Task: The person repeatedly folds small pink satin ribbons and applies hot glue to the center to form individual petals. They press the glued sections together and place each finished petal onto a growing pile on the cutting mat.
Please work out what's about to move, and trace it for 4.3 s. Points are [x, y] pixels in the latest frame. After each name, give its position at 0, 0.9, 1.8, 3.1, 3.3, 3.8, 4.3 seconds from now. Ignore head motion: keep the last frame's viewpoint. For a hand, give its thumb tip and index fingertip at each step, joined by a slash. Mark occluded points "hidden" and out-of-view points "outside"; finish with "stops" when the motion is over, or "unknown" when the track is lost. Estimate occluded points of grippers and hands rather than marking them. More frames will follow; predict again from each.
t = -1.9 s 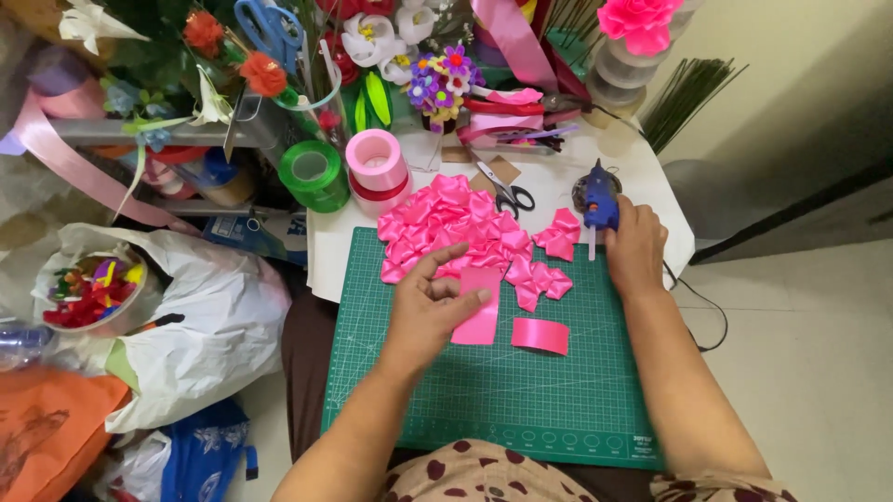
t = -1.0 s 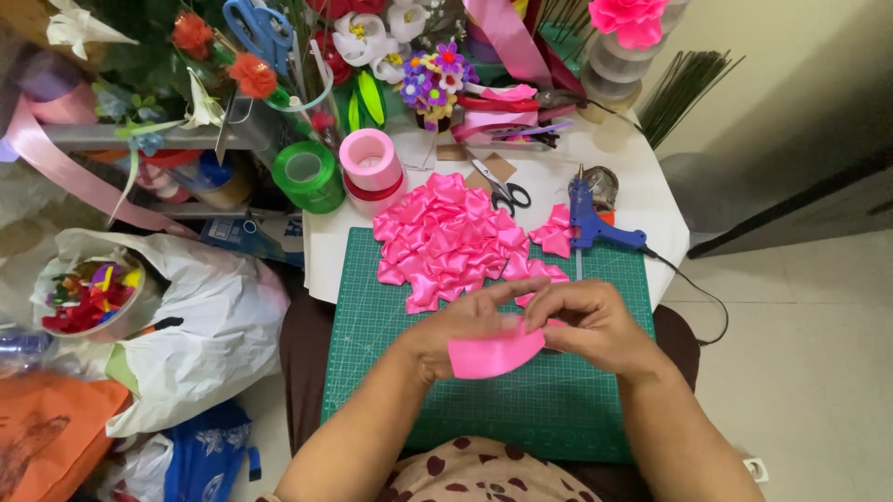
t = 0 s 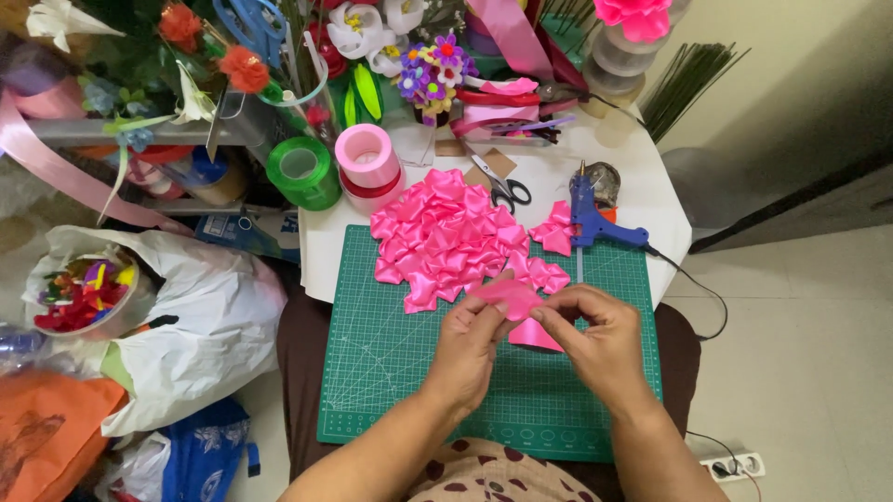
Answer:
small pink satin ribbon piece: [509, 297] [510, 312] [511, 297] [500, 319] [500, 319] [498, 316] [493, 301]
left hand: [505, 304]/[513, 286] [530, 327]/[509, 270] [501, 313]/[478, 270] [494, 310]/[485, 269] [494, 311]/[485, 271] [499, 304]/[482, 261] [489, 290]/[466, 260]
right hand: [533, 309]/[537, 314] [530, 312]/[544, 303] [510, 318]/[517, 315] [536, 318]/[519, 314] [534, 318]/[518, 313] [526, 328]/[509, 316] [529, 320]/[494, 307]

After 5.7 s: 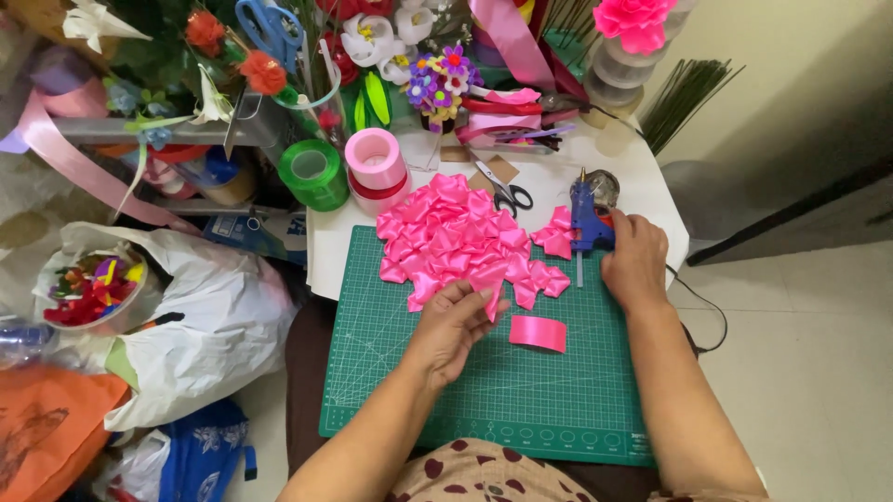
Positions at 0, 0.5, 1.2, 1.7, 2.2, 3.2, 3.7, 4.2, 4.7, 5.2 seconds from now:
blue hot glue gun: [589, 224] [599, 301] [562, 350] [565, 348] [565, 348] [576, 342] [578, 342] [593, 255] [597, 207] [595, 226]
small pink satin ribbon piece: [487, 290] [474, 276] [479, 277] [481, 278] [483, 279] [486, 281] [488, 283] [480, 281] [471, 279] [495, 289]
left hand: [492, 292]/[488, 284] [473, 282]/[469, 275] [476, 290]/[461, 269] [476, 291]/[461, 270] [479, 291]/[464, 271] [482, 295]/[474, 274] [484, 296]/[477, 277] [478, 292]/[468, 271] [471, 289]/[463, 274] [494, 300]/[483, 285]
right hand: [617, 251]/[614, 211] [586, 322]/[590, 308] [551, 367]/[553, 348] [553, 365]/[556, 354] [553, 364]/[559, 358] [562, 360]/[567, 351] [564, 360]/[570, 353] [583, 276]/[607, 255] [607, 242]/[623, 199] [493, 320]/[491, 327]

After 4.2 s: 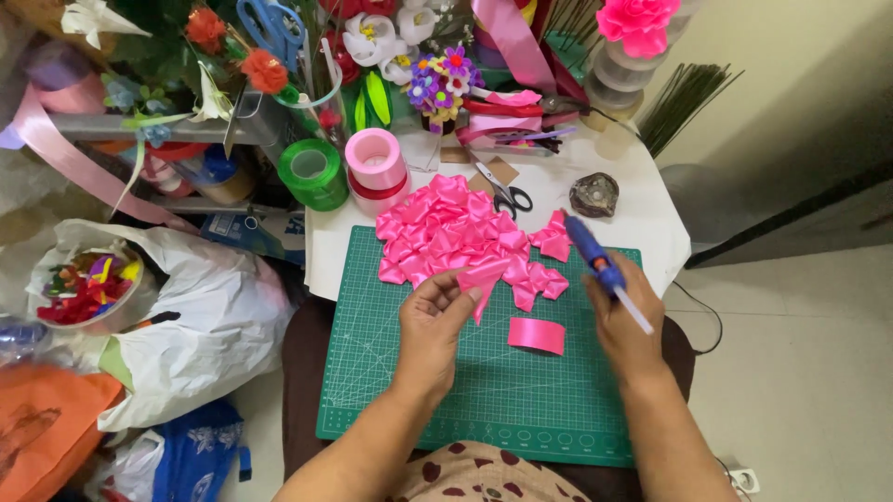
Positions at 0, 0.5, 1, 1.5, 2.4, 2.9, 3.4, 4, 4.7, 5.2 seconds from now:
blue hot glue gun: [594, 255] [597, 208] [597, 227] stops
small pink satin ribbon piece: [481, 280] [472, 279] [496, 288] [502, 289] [515, 297] [516, 305] [509, 315] [499, 315] [505, 322] [508, 334]
left hand: [479, 291]/[470, 270] [473, 288]/[464, 273] [495, 299]/[484, 284] [505, 306]/[491, 284] [512, 317]/[504, 284] [509, 312]/[494, 273] [510, 318]/[491, 271] [496, 305]/[476, 265] [508, 322]/[491, 274] [510, 323]/[498, 282]
right hand: [584, 277]/[607, 256] [606, 243]/[623, 200] [494, 319]/[493, 327] [512, 312]/[512, 311] [513, 311]/[526, 313] [507, 323]/[523, 332] [500, 340]/[512, 342] [511, 329]/[520, 325] [516, 306]/[514, 303] [521, 314]/[519, 315]

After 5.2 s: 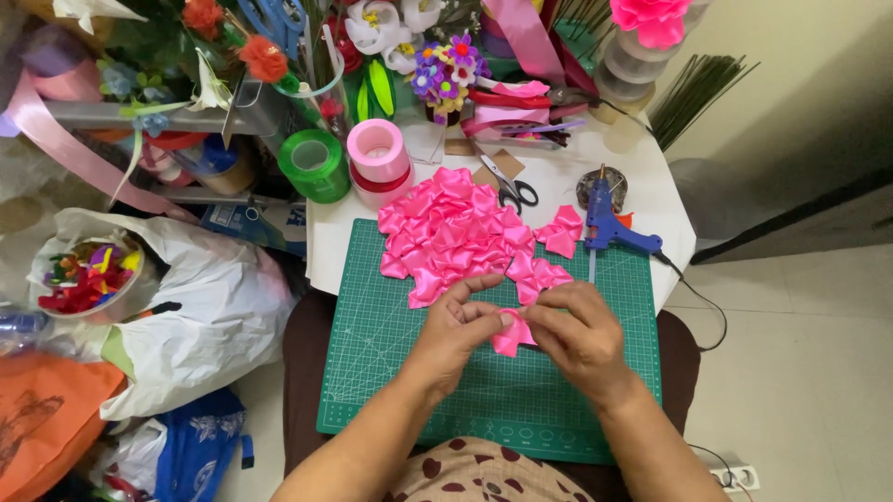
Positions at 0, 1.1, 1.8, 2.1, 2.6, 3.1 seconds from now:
small pink satin ribbon piece: [511, 332] [510, 330] [498, 318] [507, 322] [494, 316] [493, 320]
left hand: [513, 321]/[501, 279] [507, 315]/[496, 281] [503, 302]/[478, 260] [512, 312]/[482, 257] [502, 313]/[464, 253] [495, 319]/[468, 255]
right hand: [525, 313]/[523, 314] [527, 317]/[518, 317] [525, 310]/[517, 301] [506, 315]/[510, 321] [503, 318]/[505, 324] [516, 309]/[515, 313]

